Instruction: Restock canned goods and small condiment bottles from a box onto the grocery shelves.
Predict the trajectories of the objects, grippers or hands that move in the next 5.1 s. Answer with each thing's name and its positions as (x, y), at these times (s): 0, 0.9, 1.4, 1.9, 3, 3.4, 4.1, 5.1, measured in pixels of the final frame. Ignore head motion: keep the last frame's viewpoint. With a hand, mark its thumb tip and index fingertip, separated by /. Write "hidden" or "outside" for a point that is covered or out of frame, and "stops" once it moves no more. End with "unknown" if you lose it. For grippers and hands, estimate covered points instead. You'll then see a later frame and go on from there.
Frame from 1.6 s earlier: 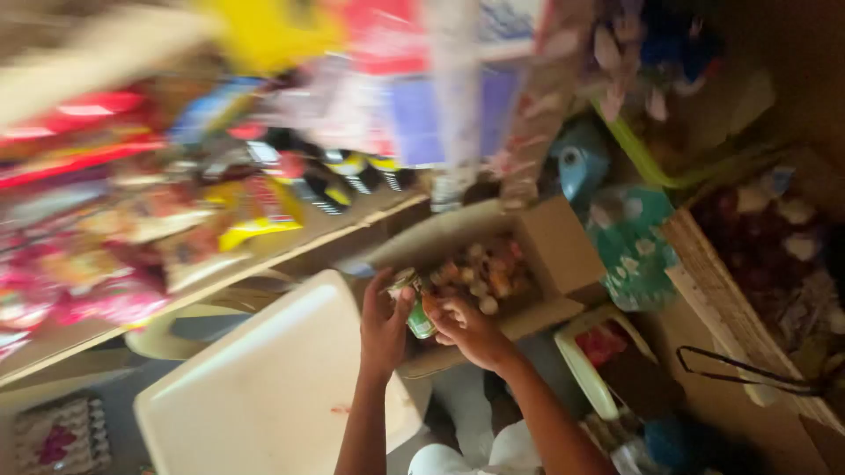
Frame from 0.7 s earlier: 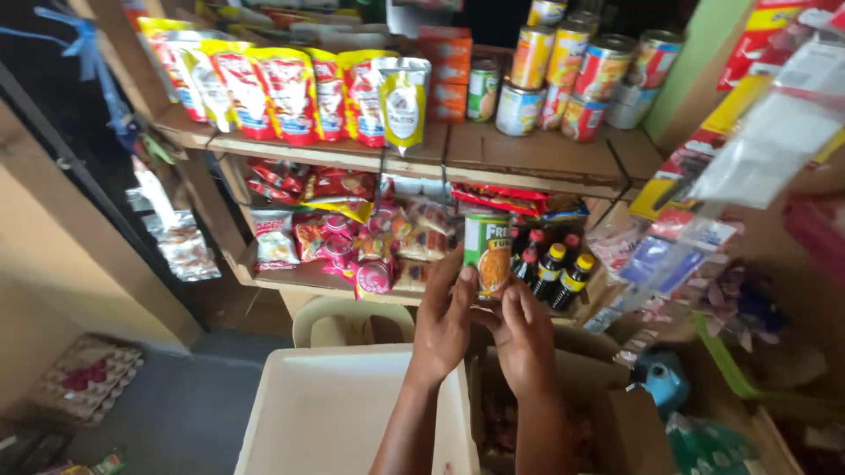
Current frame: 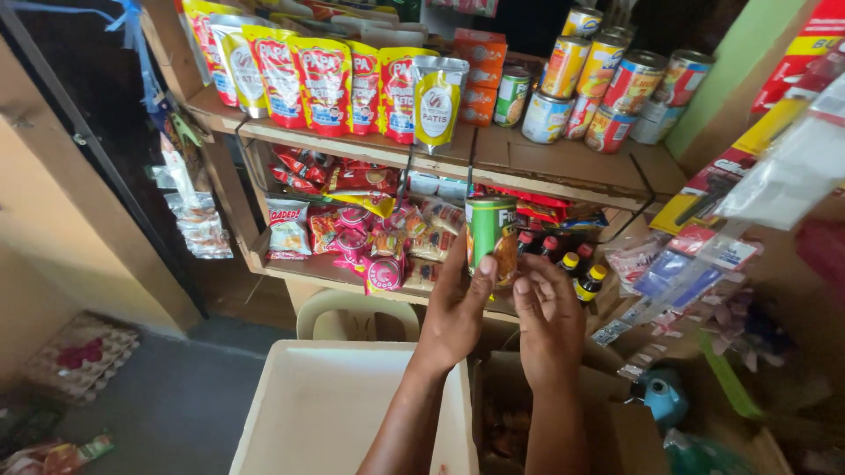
green Fresca tuna can: (491, 239) (442, 245) (466, 246) (472, 242) (541, 243) (577, 240) (556, 242) (562, 254)
left hand: (491, 263)/(471, 220) (436, 260)/(452, 245) (440, 265)/(440, 231) (473, 284)/(451, 236) (536, 265)/(537, 236) (579, 271)/(559, 232) (529, 246)/(548, 234) (577, 284)/(554, 230)
right hand: (523, 283)/(528, 256) (475, 288)/(482, 259) (479, 284)/(461, 266) (486, 289)/(501, 255) (564, 280)/(558, 249) (578, 277)/(586, 240) (579, 272)/(572, 249) (570, 276)/(574, 253)

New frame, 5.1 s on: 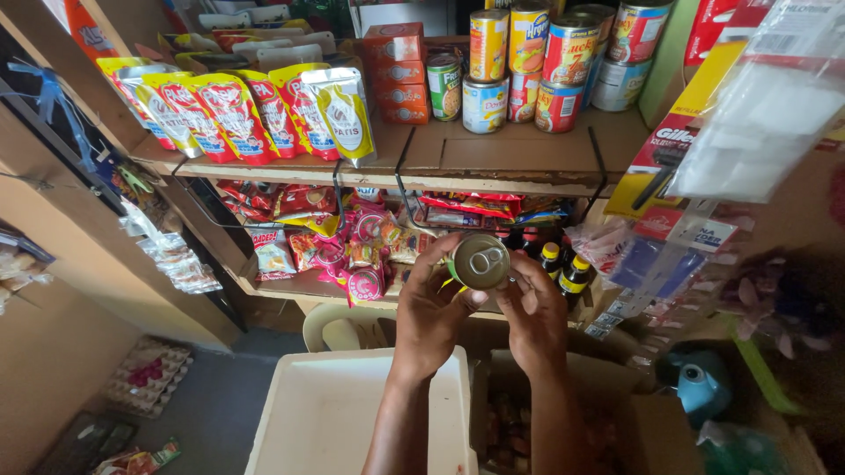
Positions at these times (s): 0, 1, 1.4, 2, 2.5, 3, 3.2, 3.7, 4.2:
green Fresca tuna can: (478, 261) (495, 270) (511, 255) (502, 264) (517, 260) (512, 269) (506, 262) (498, 237) (479, 108)
left hand: (486, 296)/(459, 238) (495, 304)/(453, 246) (498, 307)/(472, 271) (511, 320)/(486, 267) (473, 287)/(476, 263) (484, 287)/(476, 247) (484, 283)/(477, 244) (478, 262)/(476, 237) (473, 139)/(450, 103)
right hand: (497, 283)/(501, 256) (531, 296)/(531, 238) (541, 274)/(537, 245) (544, 270)/(503, 258) (526, 283)/(543, 243) (494, 294)/(541, 258) (494, 296)/(542, 257) (478, 275)/(523, 228) (479, 154)/(489, 114)

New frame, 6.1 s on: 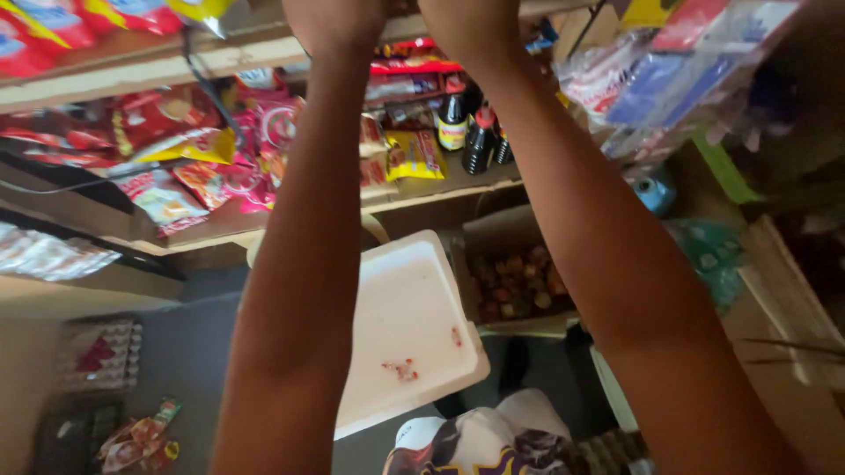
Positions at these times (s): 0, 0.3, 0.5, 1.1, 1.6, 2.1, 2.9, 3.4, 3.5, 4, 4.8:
small clear bottle with pink label: hidden hidden hidden hidden hidden hidden (515, 254) (435, 154) (439, 161) (416, 137) (498, 26)

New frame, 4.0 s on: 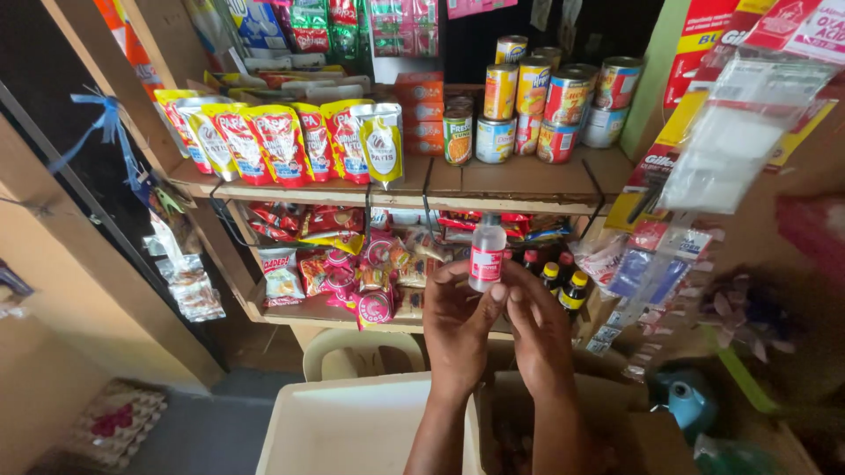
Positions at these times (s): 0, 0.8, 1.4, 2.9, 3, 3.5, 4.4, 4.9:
small clear bottle with pink label: (487, 253) (529, 221) (542, 229) (460, 185) (457, 171) (443, 151) (437, 159) (438, 162)
left hand: (499, 291)/(475, 266) (500, 261)/(518, 249) (518, 264)/(523, 241) (470, 205)/(455, 185) (465, 183)/(451, 165) (450, 164)/(431, 148) (452, 171)/(424, 153) (456, 173)/(427, 157)
right hand: (519, 291)/(506, 263) (557, 285)/(547, 244) (559, 281)/(549, 250) (464, 195)/(471, 174) (461, 179)/(466, 158) (453, 166)/(458, 152) (459, 176)/(457, 155) (462, 177)/(458, 157)

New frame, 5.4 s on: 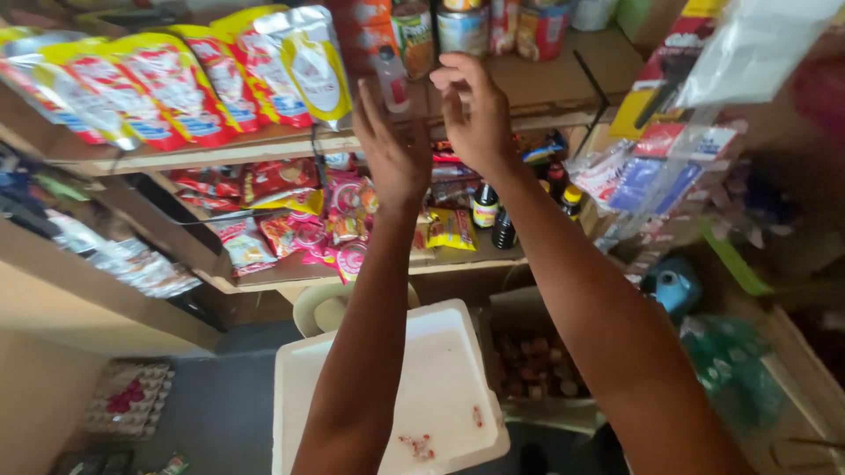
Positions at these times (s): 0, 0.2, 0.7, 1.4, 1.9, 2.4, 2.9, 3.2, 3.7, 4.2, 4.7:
small clear bottle with pink label: hidden hidden hidden hidden hidden hidden (554, 358) (530, 335) (483, 296) (505, 256) (518, 232)
left hand: (416, 117)/(363, 83) (439, 195)/(407, 166) (527, 347)/(520, 334) (543, 369)/(546, 360) (563, 374)/(561, 366) (572, 365)/(564, 355) (549, 350)/(547, 346) (518, 326)/(523, 334) (490, 306)/(479, 282) (512, 278)/(495, 253) (523, 259)/(508, 236)
right hand: (446, 93)/(448, 63) (507, 212)/(505, 203) (575, 378)/(574, 375) (575, 373)/(575, 376) (580, 368)/(580, 359) (582, 361)/(582, 341) (558, 363)/(557, 352) (538, 338)/(536, 327) (505, 305)/(497, 285) (522, 272)/(508, 244) (541, 264)/(529, 232)

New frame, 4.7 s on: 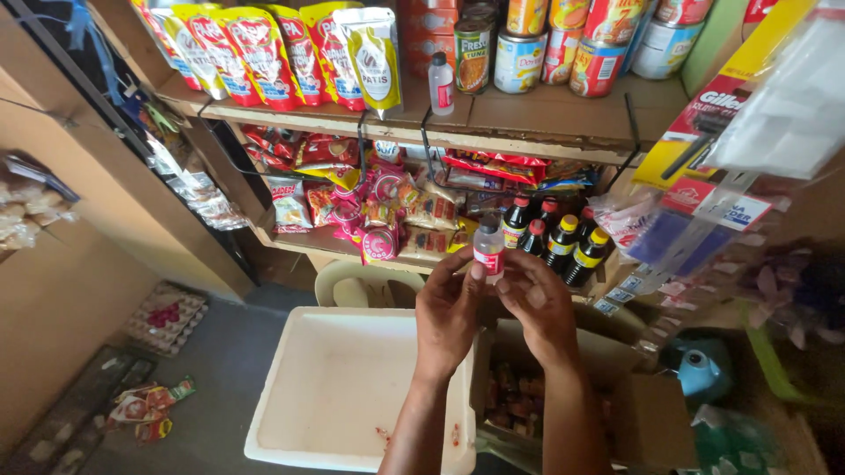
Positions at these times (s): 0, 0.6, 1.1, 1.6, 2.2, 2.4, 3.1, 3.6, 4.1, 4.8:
small clear bottle with pink label: (488, 248) (510, 247) (517, 257) (531, 257) (529, 256) (529, 256) (513, 254) (488, 147) (470, 84) (465, 85)
left hand: (479, 269)/(479, 249) (499, 270)/(503, 234) (524, 288)/(510, 252) (518, 273)/(526, 244) (514, 269)/(515, 235) (534, 283)/(524, 237) (520, 281)/(507, 241) (464, 175)/(442, 139) (450, 103)/(422, 63) (448, 109)/(413, 68)
right hand: (503, 282)/(504, 252) (533, 289)/(533, 261) (523, 296)/(530, 270) (534, 296)/(543, 273) (542, 295)/(552, 276) (545, 292)/(552, 279) (518, 300)/(535, 262) (476, 171)/(492, 142) (465, 107)/(487, 77) (460, 111)/(486, 76)

